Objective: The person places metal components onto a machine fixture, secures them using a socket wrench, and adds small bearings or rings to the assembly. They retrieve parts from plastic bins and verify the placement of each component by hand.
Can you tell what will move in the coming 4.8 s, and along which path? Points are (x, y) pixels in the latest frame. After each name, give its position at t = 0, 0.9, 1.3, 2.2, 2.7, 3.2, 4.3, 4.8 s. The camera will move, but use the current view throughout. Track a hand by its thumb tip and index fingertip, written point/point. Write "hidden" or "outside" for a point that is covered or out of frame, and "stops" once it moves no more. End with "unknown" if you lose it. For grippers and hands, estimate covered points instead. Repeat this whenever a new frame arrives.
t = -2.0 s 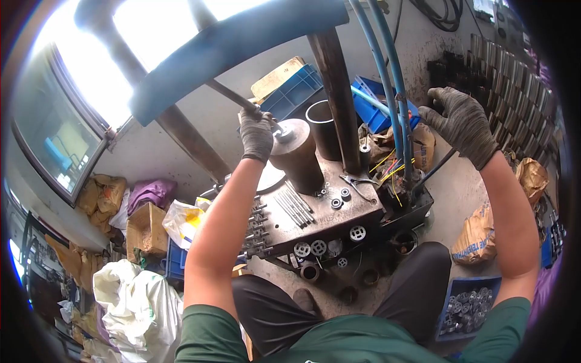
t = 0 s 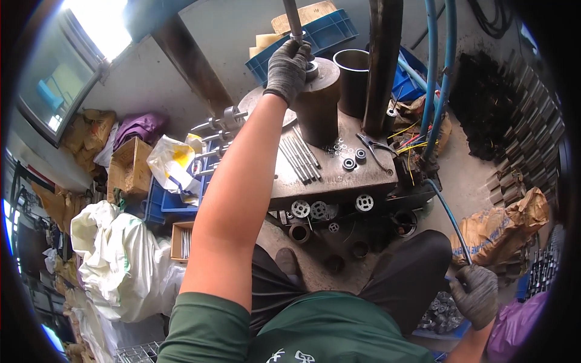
blue press lever with ball knob: (454, 222) (476, 194) (454, 223) (456, 220) (457, 218) (457, 218) (479, 158) (457, 202)
dark steel pressing sleeve: (292, 16) (300, 21) (299, 23) (301, 29) (302, 29) (301, 29) (306, 28) (362, 127)
steel shaft with rotor: (308, 66) (312, 68) (311, 68) (310, 69) (311, 68) (311, 69) (314, 70) (333, 153)
left hand: (309, 45)/(311, 48) (312, 48)/(313, 47) (312, 48)/(312, 48) (307, 41)/(311, 46) (307, 43)/(311, 50) (307, 44)/(310, 53) (311, 46)/(310, 41) (351, 148)/(351, 136)
right hand: (454, 284)/(461, 279) (508, 188)/(507, 159) (455, 288)/(455, 281) (457, 283)/(461, 278) (461, 279)/(460, 268) (464, 278)/(461, 266) (493, 91)/(495, 74) (455, 263)/(467, 237)

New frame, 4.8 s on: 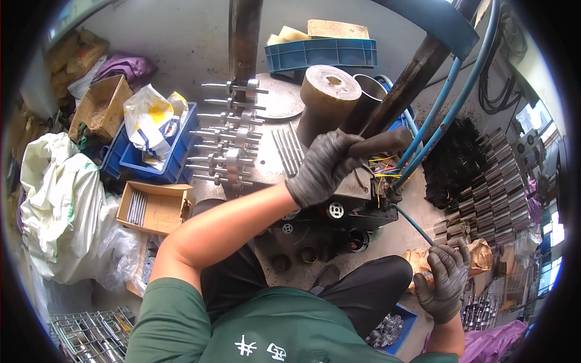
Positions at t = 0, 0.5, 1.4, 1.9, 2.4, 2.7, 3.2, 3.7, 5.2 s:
blue press lever with ball knob: (418, 229) (427, 242) stops
dark steel pressing sleeve: (379, 143) (312, 170) stops
steel shaft with rotor: (326, 158) (312, 225) (304, 225) (242, 109) stops
slim steel shaft: (281, 153) (281, 153) (281, 153) (281, 153) (281, 153) (281, 153) (280, 152) (281, 173) (340, 202)
left hand: (360, 157)/(361, 147) (313, 195)/(319, 204) (307, 230)/(307, 226) (218, 92)/(225, 98) (203, 108)/(209, 106) (286, 176)/(287, 164) (285, 190)/(281, 179) (280, 179)/(282, 173) (329, 223)/(332, 214)
right hand: (422, 271)/(436, 250) (342, 217)/(351, 219) (354, 181)/(351, 175) (348, 183)/(356, 150) (352, 171)/(354, 156) (346, 171)/(348, 158) (343, 173)/(346, 168) (358, 161)/(362, 153) (342, 195)/(330, 194)

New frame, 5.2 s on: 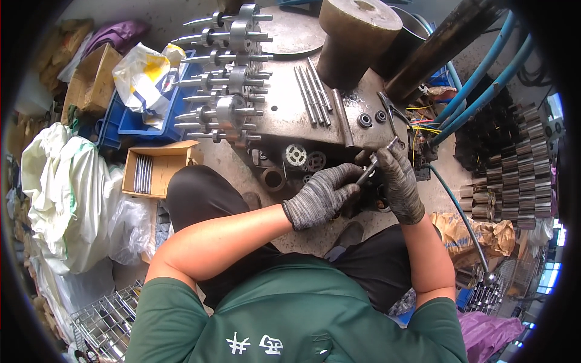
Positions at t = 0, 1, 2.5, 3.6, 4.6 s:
slim steel shaft: (375, 163) hidden hidden (360, 175) (359, 161)
round perforated metal rotor: (315, 162) (319, 162) (345, 174) (410, 33) (367, 4)
left hand: (359, 188)/(363, 175) (307, 154)/(301, 148) (300, 147)/(304, 150) (367, 205)/(371, 202) (370, 168)/(370, 169)
right hand: (378, 155)/(362, 151) (336, 176)/(334, 167) (340, 195)/(345, 158) (412, 47)/(423, 27) (423, 116)/(425, 100)

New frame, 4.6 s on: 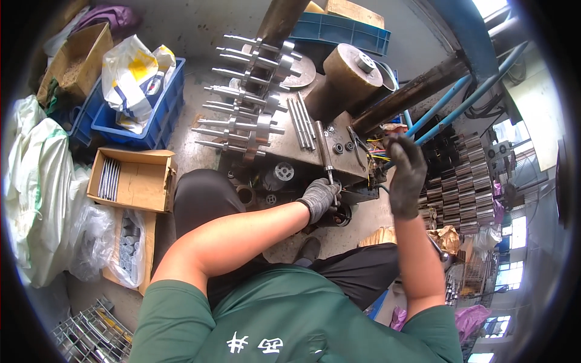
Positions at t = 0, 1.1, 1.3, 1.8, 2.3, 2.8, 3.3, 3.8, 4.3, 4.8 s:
blue press lever with ball knob: (385, 189) (385, 189) (450, 218) (451, 220) (471, 201) (463, 202) (465, 203) (451, 213) (446, 214) (445, 213)
dark steel pressing sleeve: (323, 145) (324, 145) (317, 142) (320, 79) outside outside (375, 2) outside (371, 4) outside
slim steel shaft: (331, 181) (322, 184) (313, 184) (345, 132) (348, 36) (358, 47) (364, 50) (352, 38) (362, 43) (356, 41)
left hand: (340, 187)/(339, 188) (328, 181)/(325, 180) (321, 182)/(318, 178) (352, 135)/(351, 103) (349, 27)/(349, 17) (363, 33)/(368, 25) (373, 38)/(377, 33) (372, 39)/(376, 33) (368, 52)/(370, 48) (361, 39)/(360, 40)
right hand: (394, 148)/(395, 138) (357, 238)/(361, 229) (419, 242)/(426, 229) (436, 235)/(441, 226) (480, 172)/(495, 162) (474, 172)/(482, 166) (475, 181)/(477, 177) (438, 235)/(444, 219) (428, 249)/(429, 235) (428, 248)/(431, 231)

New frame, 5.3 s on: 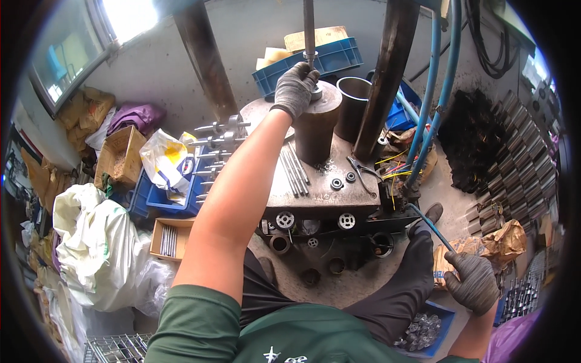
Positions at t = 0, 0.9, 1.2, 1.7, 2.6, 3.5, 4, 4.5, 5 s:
blue press lever with ball knob: (434, 230) (432, 244) (432, 244) (432, 244) (454, 212) (433, 242) (432, 248) (433, 243) (432, 241)
dark steel pressing sleeve: (309, 25) (314, 30) (313, 33) (313, 37) (313, 37) (311, 42) (312, 46) stops
right hand: (448, 277)/(451, 256) (429, 300)/(433, 289) (431, 298)/(434, 284) (430, 299)/(434, 291) (493, 188)/(498, 169) (436, 295)/(438, 282) (425, 304)/(430, 302) (434, 298)/(436, 286) (438, 291)/(439, 280)

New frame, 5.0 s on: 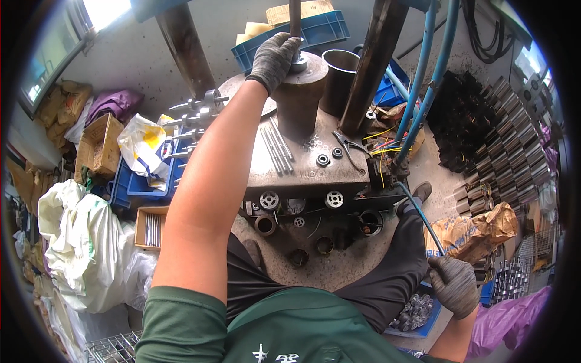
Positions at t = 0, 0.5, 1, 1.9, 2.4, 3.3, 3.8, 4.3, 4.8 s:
blue press lever with ball knob: (425, 221) (443, 179) (443, 165) (437, 216) (443, 220) stops
dark steel pressing sleeve: (295, 18) (288, 8) (285, 13) (301, 160) stops
slim steel shaft: (297, 49) hidden hidden (305, 200) (308, 207) (184, 143) (198, 167) (198, 168) hidden
round perforated metal rotor: (299, 64) (296, 63) (297, 63) (306, 215) hidden hidden (207, 167) (207, 168) hidden
left hand: (298, 41)/(299, 42) (296, 37)/(297, 37) (295, 44)/(295, 38) (302, 182)/(310, 192) (308, 218)/(312, 218) (178, 150)/(184, 148) (216, 178)/(201, 169) (218, 179)/(202, 170) (236, 185)/(218, 171)
right hand: (434, 273)/(434, 262) (487, 138)/(491, 121) (465, 102)/(485, 90) (451, 238)/(464, 218) (358, 225)/(357, 212) (344, 245)/(342, 234) (343, 246)/(342, 235) (342, 249)/(341, 236) (343, 238)/(342, 225)

